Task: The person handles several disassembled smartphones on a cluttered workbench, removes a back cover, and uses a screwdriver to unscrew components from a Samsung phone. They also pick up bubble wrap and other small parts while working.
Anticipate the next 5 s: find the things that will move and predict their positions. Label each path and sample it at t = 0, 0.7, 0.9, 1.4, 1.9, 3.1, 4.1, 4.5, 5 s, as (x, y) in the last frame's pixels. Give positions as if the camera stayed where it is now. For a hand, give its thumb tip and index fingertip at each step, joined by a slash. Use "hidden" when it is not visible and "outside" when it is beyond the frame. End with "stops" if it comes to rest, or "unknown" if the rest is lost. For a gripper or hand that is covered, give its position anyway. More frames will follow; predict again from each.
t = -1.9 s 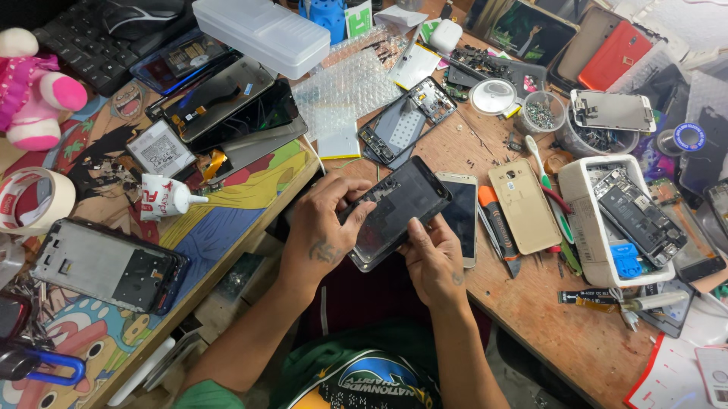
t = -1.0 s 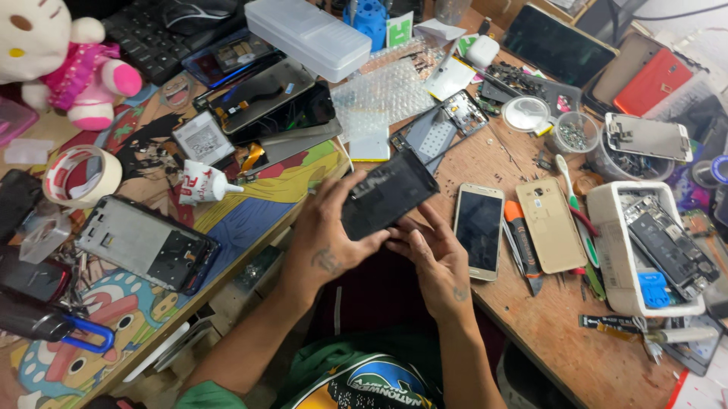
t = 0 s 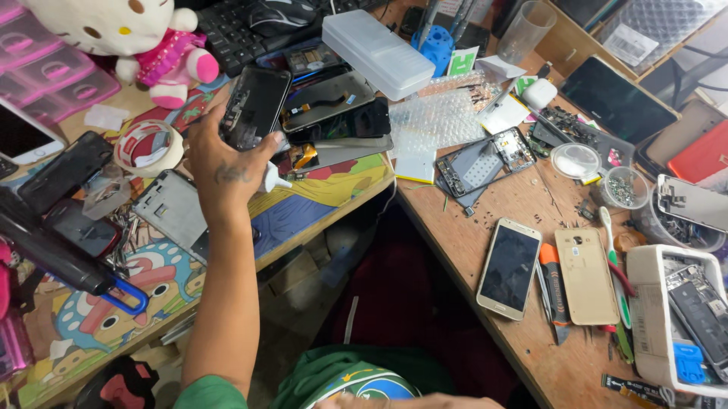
black phone screen assembly: (254, 107) (227, 122) stops
black hollow phone midframe: (487, 162) (487, 162) (487, 162) (487, 162) (487, 162) (488, 174) (489, 227) (486, 221) (497, 210)
bubble wrap pouch: (438, 119) (438, 119) (438, 119) (458, 108) (440, 109) stops
left hand: (278, 138)/(227, 101) (394, 145)/(390, 122) (438, 150)/(443, 117) (445, 137)/(438, 98) (485, 158)/(476, 130) (494, 149)/(500, 166) (472, 194)/(507, 218) (473, 196)/(501, 209) (501, 227)/(478, 181)
right hand: outside/(364, 401) outside/(577, 368) outside outside outside (523, 302)/(522, 277) (560, 224)/(544, 201) (542, 225)/(542, 205) (493, 248)/(493, 219)

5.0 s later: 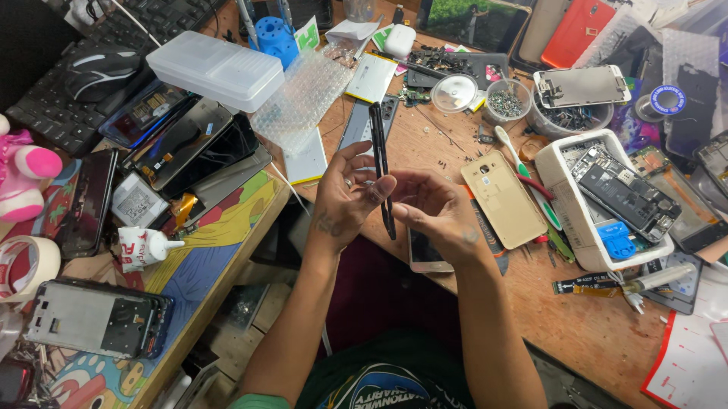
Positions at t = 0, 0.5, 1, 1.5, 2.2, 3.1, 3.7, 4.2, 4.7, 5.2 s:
black hollow phone midframe: (382, 170) (371, 161) (368, 164) (316, 186) (71, 325) (124, 177) (99, 198) stops
dark blue-grey phone back cover: (363, 132) (363, 132) (363, 132) (363, 132) (363, 132) (363, 132) (363, 132) (376, 122) (364, 78) (360, 118)
left hand: (391, 186)/(369, 146) (351, 168)/(341, 150) (346, 173)/(340, 159) (305, 215)/(293, 203) (273, 324)/(272, 313) (274, 314)/(274, 309) (292, 283)/(288, 274) (390, 146)/(358, 111) (348, 111)/(348, 115) (337, 110)/(342, 116)
right hand: (397, 208)/(393, 178) (399, 195)/(400, 177) (399, 193)/(399, 172) (338, 262)/(352, 177) (135, 344)/(101, 276) (144, 213)/(159, 155) (170, 224)/(195, 163) (432, 248)/(440, 218) (432, 242)/(440, 215) (422, 230)/(426, 207)

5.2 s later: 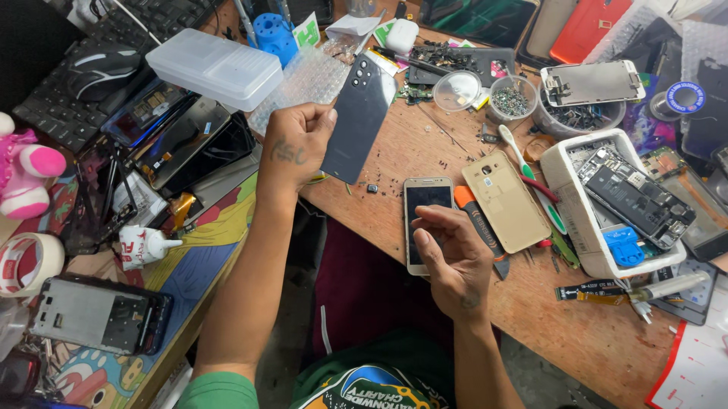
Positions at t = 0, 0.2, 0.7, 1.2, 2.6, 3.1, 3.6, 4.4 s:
dark blue-grey phone back cover: (358, 118) (360, 122) (370, 137) (337, 127) (110, 178) (116, 178) stops
bubble wrap pouch: (301, 89) (301, 89) (301, 89) (301, 89) (301, 89) (301, 89) (306, 87) (352, 83)
left hand: (335, 111)/(339, 116) (338, 122)/(344, 127) (345, 153)/(350, 152) (317, 148)/(322, 145) (259, 271)/(272, 261) (327, 197)/(335, 187) (331, 120)/(307, 82) (306, 88)/(315, 83)
right hand: (419, 234)/(423, 211) (407, 222)/(408, 204) (369, 198)/(386, 176) (381, 196)/(400, 174) (142, 207)/(138, 181) unknown

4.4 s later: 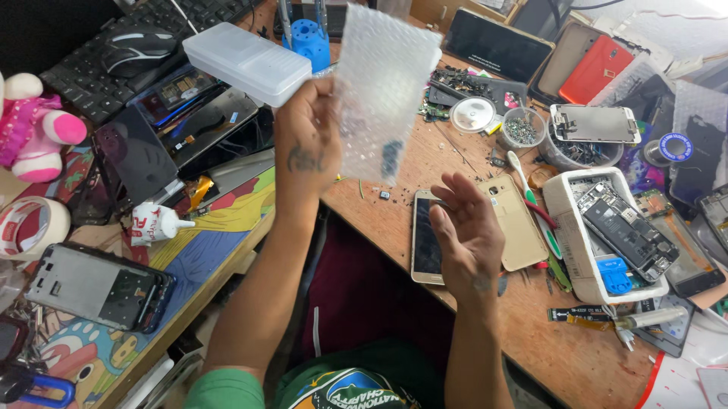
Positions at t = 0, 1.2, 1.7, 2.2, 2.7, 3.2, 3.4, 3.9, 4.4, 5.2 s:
bubble wrap pouch: (381, 95) (388, 161) (418, 157) (425, 179) (488, 107) (416, 110) (379, 99) (283, 122) (319, 146) (350, 192)
small blue circuit board: (391, 159) hidden hidden (358, 166) hidden hidden hidden (428, 160) (425, 158) (420, 154)
left hand: (338, 94)/(345, 91) (346, 161)/(421, 119) (436, 219)/(429, 120) (458, 219)/(457, 144) (418, 211)/(351, 82) (462, 140)/(402, 49) (412, 113)/(352, 33) (274, 113)/(259, 61) (288, 148)/(314, 105) (358, 235)/(359, 224)
right hand: (434, 211)/(453, 177) (407, 208)/(392, 199) (450, 195)/(444, 173) (467, 177)/(459, 167) (505, 177)/(490, 134) (451, 159)/(438, 145) (440, 160)/(433, 146) (430, 165)/(463, 111) (418, 175)/(408, 153) (388, 232)/(399, 218)

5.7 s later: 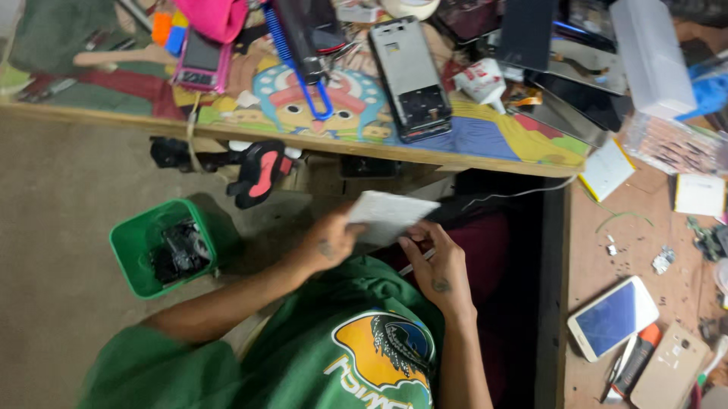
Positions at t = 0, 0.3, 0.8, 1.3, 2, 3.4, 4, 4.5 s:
bubble wrap pouch: (389, 216) (200, 231) (189, 242) hidden hidden hidden hidden hidden
tiny square camera module: (611, 249) (611, 249) (611, 249) (611, 249) (612, 256) (611, 264) (628, 264) (628, 262)
left hand: (360, 224)/(369, 204) (193, 248)/(189, 250) (258, 223)/(248, 209) (578, 275)/(588, 270) (599, 255)/(605, 252) (594, 264)/(594, 259) (612, 259)/(614, 255) (609, 260)/(615, 256)
right hand: (410, 240)/(421, 230) (410, 240)/(421, 223) (472, 270)/(488, 249) (570, 335)/(596, 325) (646, 357)/(667, 355) (628, 352)/(651, 350) (563, 310)/(628, 308) (567, 318)/(650, 326)

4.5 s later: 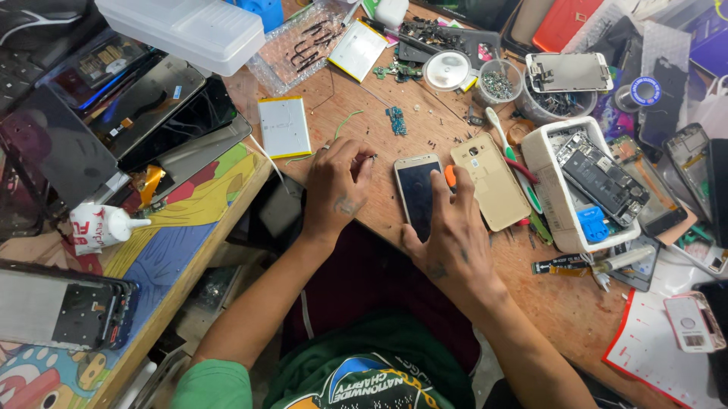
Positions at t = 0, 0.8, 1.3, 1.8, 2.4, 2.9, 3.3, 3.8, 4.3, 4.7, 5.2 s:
gold Samsung phone: (423, 202) (450, 174) (448, 174) (452, 180) (443, 189) (426, 211) (420, 211) stops
tiny square camera module: (373, 157) hidden hidden (411, 153) (352, 133) (373, 145) (428, 144) (432, 126) (437, 108) (441, 118) (338, 185)
left hand: (371, 162)/(369, 156) (393, 200)/(395, 195) (354, 122)/(355, 121) (405, 156)/(407, 150) (346, 135)/(347, 127) (367, 147)/(372, 140) (420, 141)/(423, 139) (452, 134)/(455, 133) (432, 106)/(429, 102) (438, 115)/(436, 107) (333, 189)/(339, 179)
right hand: (404, 230)/(437, 172) (450, 195)/(460, 175) (455, 195)/(457, 173) (477, 186)/(483, 161) (456, 201)/(469, 171) (422, 237)/(451, 194) (414, 236)/(440, 197) (413, 236)/(438, 195) (418, 238)/(443, 195) (421, 238)/(446, 195) (416, 233)/(438, 196)

